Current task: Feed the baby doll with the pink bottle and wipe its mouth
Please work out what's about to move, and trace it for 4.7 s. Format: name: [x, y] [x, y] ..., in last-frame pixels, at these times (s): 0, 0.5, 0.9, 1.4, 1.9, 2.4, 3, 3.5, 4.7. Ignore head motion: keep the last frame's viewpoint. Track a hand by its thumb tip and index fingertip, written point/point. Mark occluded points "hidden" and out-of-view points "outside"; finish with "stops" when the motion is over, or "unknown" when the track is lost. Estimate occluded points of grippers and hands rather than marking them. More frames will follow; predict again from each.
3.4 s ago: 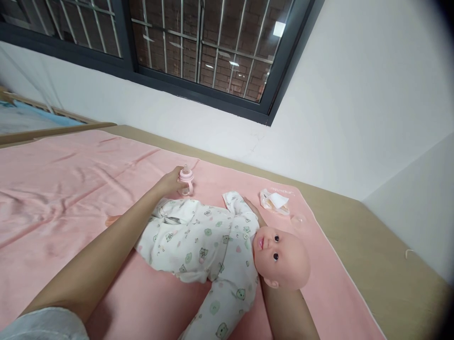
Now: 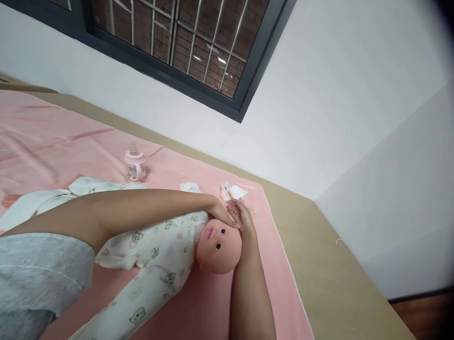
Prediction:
baby doll in white pajamas: [147, 228] [144, 207] stops
white wipe: [238, 192] [238, 192] [242, 197] [222, 216] [209, 215] [193, 213] [200, 243] [201, 240] [207, 226]
right hand: [237, 200]/[234, 200] [237, 200]/[236, 197] [254, 192]/[251, 198] [224, 214]/[231, 206] [213, 203]/[213, 199] [202, 200]/[195, 198] [248, 185]/[245, 185] [237, 198]/[235, 196] [234, 202]/[232, 199]

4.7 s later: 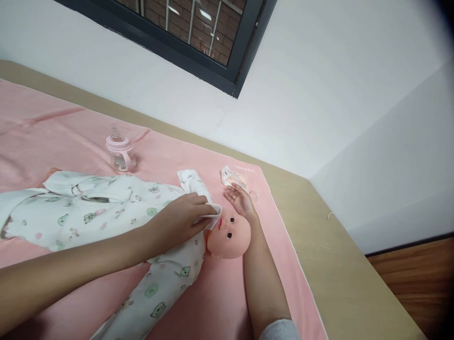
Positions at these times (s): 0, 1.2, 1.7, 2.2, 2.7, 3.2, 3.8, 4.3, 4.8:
white wipe: [214, 215] [217, 210] [218, 216] [217, 213] [211, 218] [201, 224] [210, 230] [210, 229] [209, 226]
left hand: [208, 216]/[211, 222] [198, 212]/[218, 219] [201, 215]/[220, 224] [200, 214]/[218, 222] [201, 218]/[211, 226] [211, 218]/[201, 223] [210, 221]/[213, 228] [206, 220]/[212, 234] [204, 219]/[210, 232]

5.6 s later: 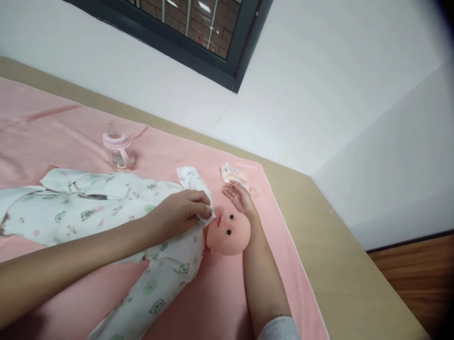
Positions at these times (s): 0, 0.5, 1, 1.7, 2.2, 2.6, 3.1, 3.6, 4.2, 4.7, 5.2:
white wipe: [208, 216] [210, 213] [211, 211] [214, 215] [215, 215] [209, 205] [197, 183] [236, 191] [234, 167] [236, 173] [236, 173]
clear bottle cap: [254, 192] [254, 192] [254, 192] [254, 192] [254, 192] [254, 192] hidden hidden hidden [257, 180] [254, 191]
left hand: [195, 210]/[204, 222] [196, 207]/[211, 215] [196, 206]/[215, 214] [196, 211]/[217, 221] [199, 213]/[217, 219] [193, 198]/[216, 203] [194, 191]/[200, 171] [180, 175]/[182, 154] [92, 105]/[91, 102] [101, 119]/[89, 104] [113, 150]/[114, 135]
right hand: [234, 184]/[232, 182] [234, 184]/[232, 182] [234, 184]/[231, 182] [233, 184]/[231, 182] [233, 184]/[231, 182] [233, 184]/[231, 182] [211, 188]/[205, 185] [242, 188]/[235, 186] [239, 173]/[239, 164] [255, 178]/[256, 172] [248, 193]/[262, 187]

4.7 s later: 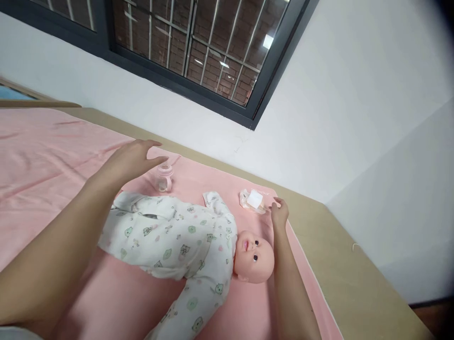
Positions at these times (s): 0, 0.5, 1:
clear bottle cap: [275, 206] [272, 217] [275, 220]
left hand: [167, 157]/[159, 146] [164, 177]/[165, 165] [171, 181]/[173, 168]
right hand: [275, 204]/[274, 198] [266, 219]/[280, 213] [269, 218]/[283, 215]

